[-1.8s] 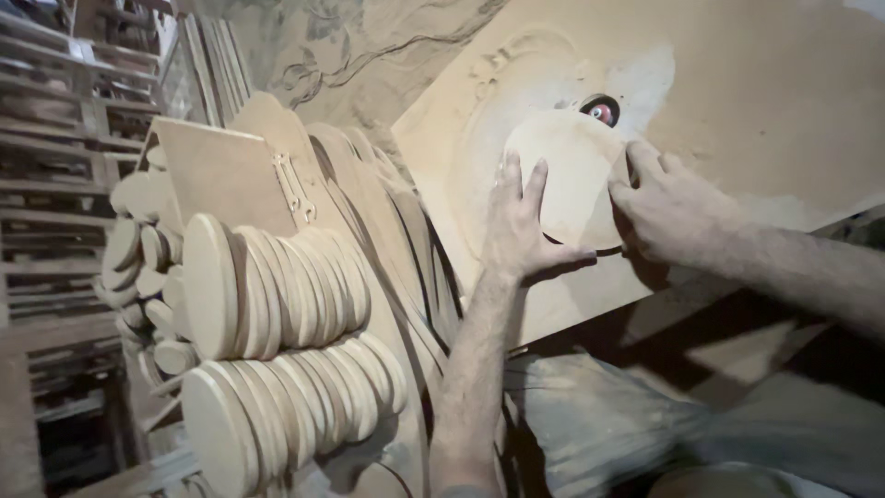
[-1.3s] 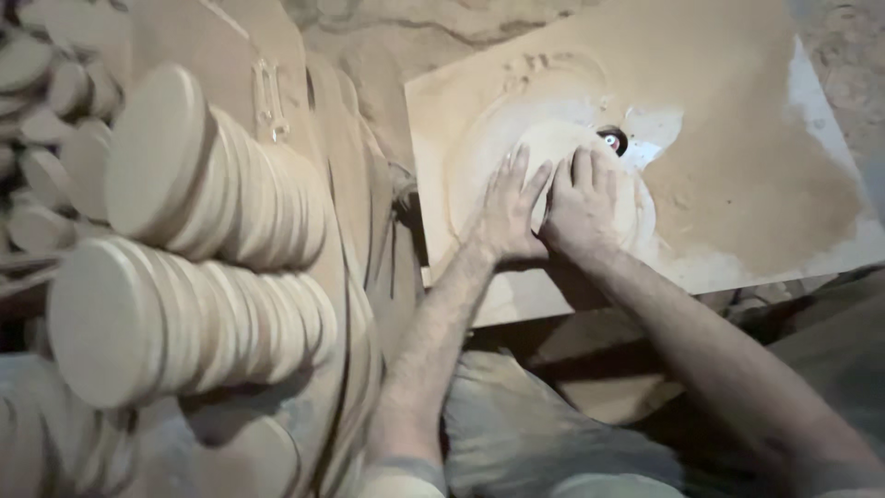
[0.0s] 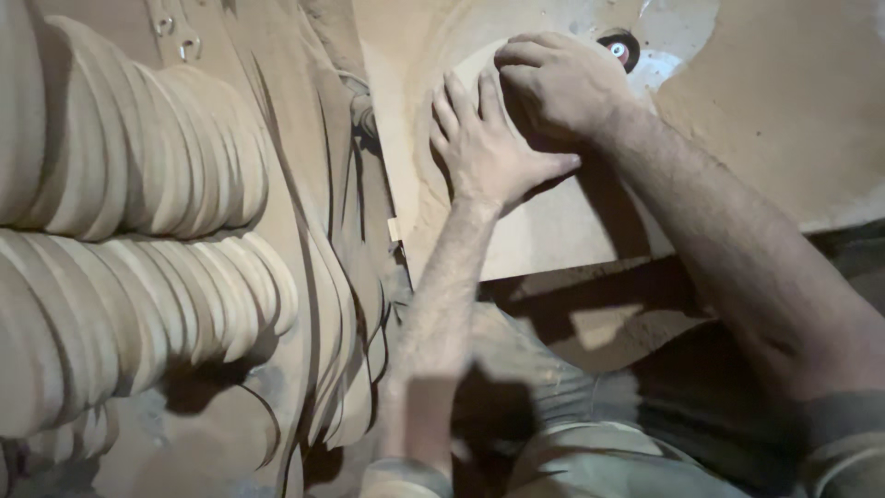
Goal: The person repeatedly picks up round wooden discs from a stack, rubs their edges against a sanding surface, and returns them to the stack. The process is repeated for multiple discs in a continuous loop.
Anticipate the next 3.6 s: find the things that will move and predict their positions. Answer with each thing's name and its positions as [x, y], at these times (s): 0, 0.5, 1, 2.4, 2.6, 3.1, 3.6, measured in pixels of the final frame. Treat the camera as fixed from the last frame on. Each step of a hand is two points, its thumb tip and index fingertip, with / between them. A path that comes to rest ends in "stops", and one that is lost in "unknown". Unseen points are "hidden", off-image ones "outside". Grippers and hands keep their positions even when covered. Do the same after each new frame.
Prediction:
round wooden disc: [532, 104] [538, 87] [548, 106] [552, 130] [551, 110] [532, 63] [558, 81]
left hand: [571, 161]/[480, 66] [524, 124]/[476, 78] [511, 192]/[500, 106] [533, 218]/[514, 134] [541, 202]/[515, 119] [514, 127]/[496, 72] [548, 184]/[528, 133]
right hand: [523, 99]/[505, 72] [503, 79]/[506, 61] [504, 103]/[495, 92] [539, 102]/[524, 86] [521, 80]/[514, 73] [507, 30]/[508, 26] [539, 65]/[532, 38]

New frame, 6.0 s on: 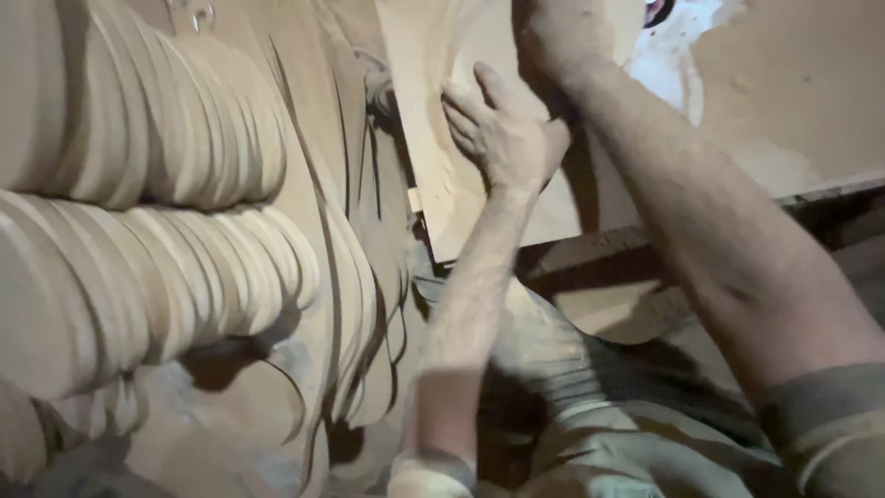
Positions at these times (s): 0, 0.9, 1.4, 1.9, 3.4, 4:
round wooden disc: [553, 48] [574, 39] [607, 78] [594, 91] [603, 31] [583, 50]
left hand: [554, 120]/[475, 66] [608, 126]/[552, 58] [597, 148]/[539, 100] [552, 171]/[571, 72] [545, 32]/outside [511, 17]/outside
right hand: [529, 13]/[531, 2] outside [550, 23]/outside [603, 41]/[599, 5] outside [549, 5]/outside

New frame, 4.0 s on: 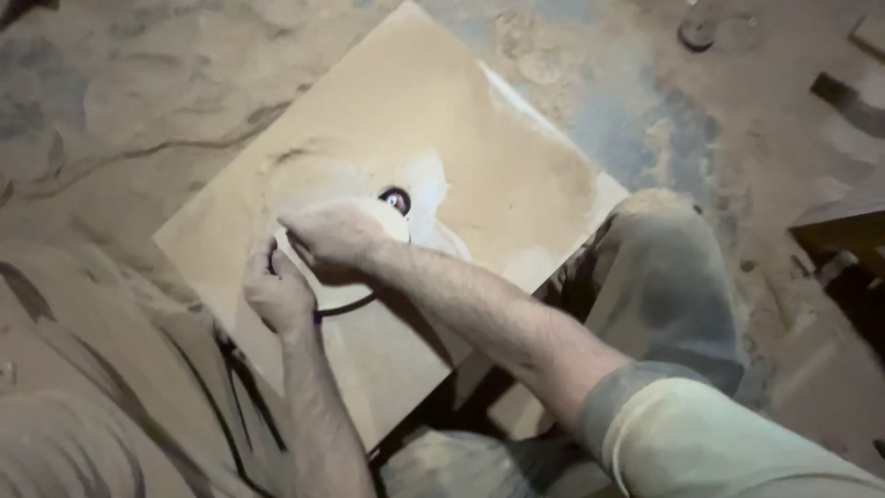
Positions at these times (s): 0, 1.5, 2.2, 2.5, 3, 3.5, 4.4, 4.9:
round wooden disc: [343, 252] [322, 266] [331, 252] [308, 253] [338, 279] [350, 279] [319, 258] [378, 377]
left hand: [275, 253]/[270, 239] [267, 337]/[262, 327] [238, 246]/[264, 230] [298, 316]/[270, 301] [422, 359]/[381, 323] [335, 355]/[327, 324] [308, 325]/[311, 322] [402, 451]/[364, 457]
right hand: [293, 243]/[289, 231] [300, 243]/[282, 219] [243, 251]/[238, 224] [242, 244]/[231, 220] [255, 248]/[239, 227] [275, 241]/[270, 222] [250, 265]/[249, 257] [302, 370]/[296, 359]

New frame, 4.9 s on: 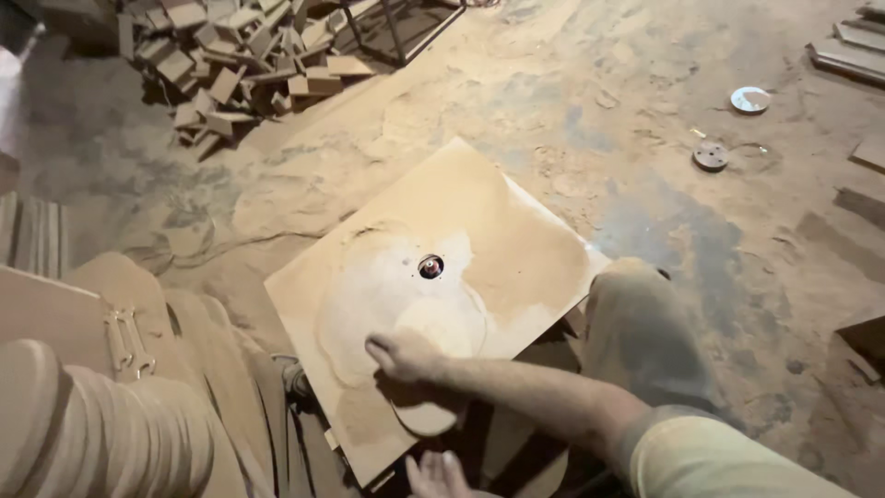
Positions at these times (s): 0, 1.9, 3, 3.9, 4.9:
round wooden disc: [431, 362] outside [46, 392] [38, 434] hidden
left hand: [436, 452]/[403, 456] outside [34, 393]/[13, 387] [227, 409]/[192, 397] outside
right hand: [376, 352]/[373, 347] outside [598, 423]/[552, 397] [604, 432]/[554, 407] [614, 377]/[573, 358]

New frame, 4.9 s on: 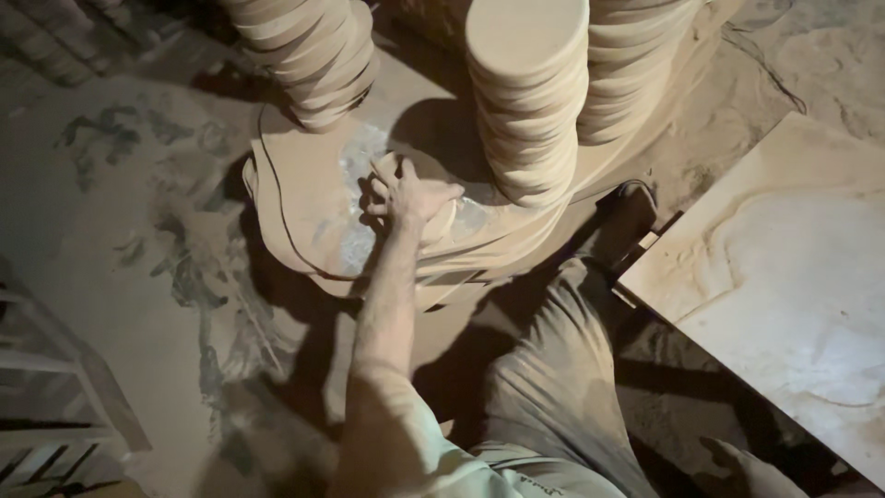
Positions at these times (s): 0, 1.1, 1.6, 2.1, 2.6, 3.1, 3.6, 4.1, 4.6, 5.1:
round wooden disc with a dark patch: [415, 201] [724, 385] [705, 355] [816, 379] [817, 383] [808, 372] [819, 359] [808, 361] [797, 337] [826, 338]
left hand: [457, 193]/[402, 160] [638, 311]/[678, 302] [594, 270]/[625, 303] [686, 346]/[697, 322] [739, 447]/[731, 372] [718, 378]/[711, 319] [667, 336]/[689, 309] [659, 326]/[675, 313] [667, 330]/[659, 290] [655, 345]/[739, 296]
right hand: [727, 476]/[721, 424] [717, 404]/[693, 393] [691, 422]/[701, 380] [788, 410]/[786, 377] [771, 404]/[739, 375] [771, 404]/[753, 392] [737, 420]/[783, 382] [741, 405]/[765, 374] [761, 385]/[770, 359] [687, 390]/[746, 357]

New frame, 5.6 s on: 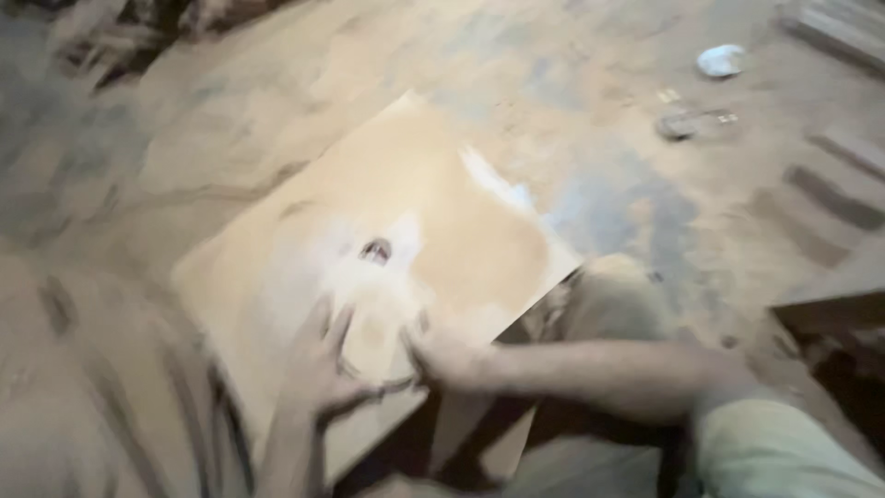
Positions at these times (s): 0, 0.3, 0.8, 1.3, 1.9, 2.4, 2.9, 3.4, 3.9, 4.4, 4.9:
round wooden disc with a dark patch: [373, 326] [375, 319] [365, 310] [367, 322] [371, 321] [367, 310] [358, 305] [347, 303] [326, 303] [323, 294] [328, 299]
left hand: [382, 390]/[347, 307] [390, 389]/[346, 303] [395, 374]/[337, 303] [399, 371]/[342, 310] [377, 393]/[339, 307] [390, 374]/[334, 299] [377, 333]/[323, 304] [351, 326]/[306, 314] [331, 321]/[298, 309] [329, 361]/[293, 293] [337, 358]/[299, 299]
right hand: [419, 371]/[413, 343] [423, 373]/[417, 330] [427, 340]/[406, 310] [421, 335]/[416, 329] [423, 358]/[406, 318] [415, 339]/[403, 311] [401, 355]/[379, 321] [383, 346]/[363, 315] [371, 343]/[347, 311] [368, 341]/[343, 309] [365, 339]/[346, 305]

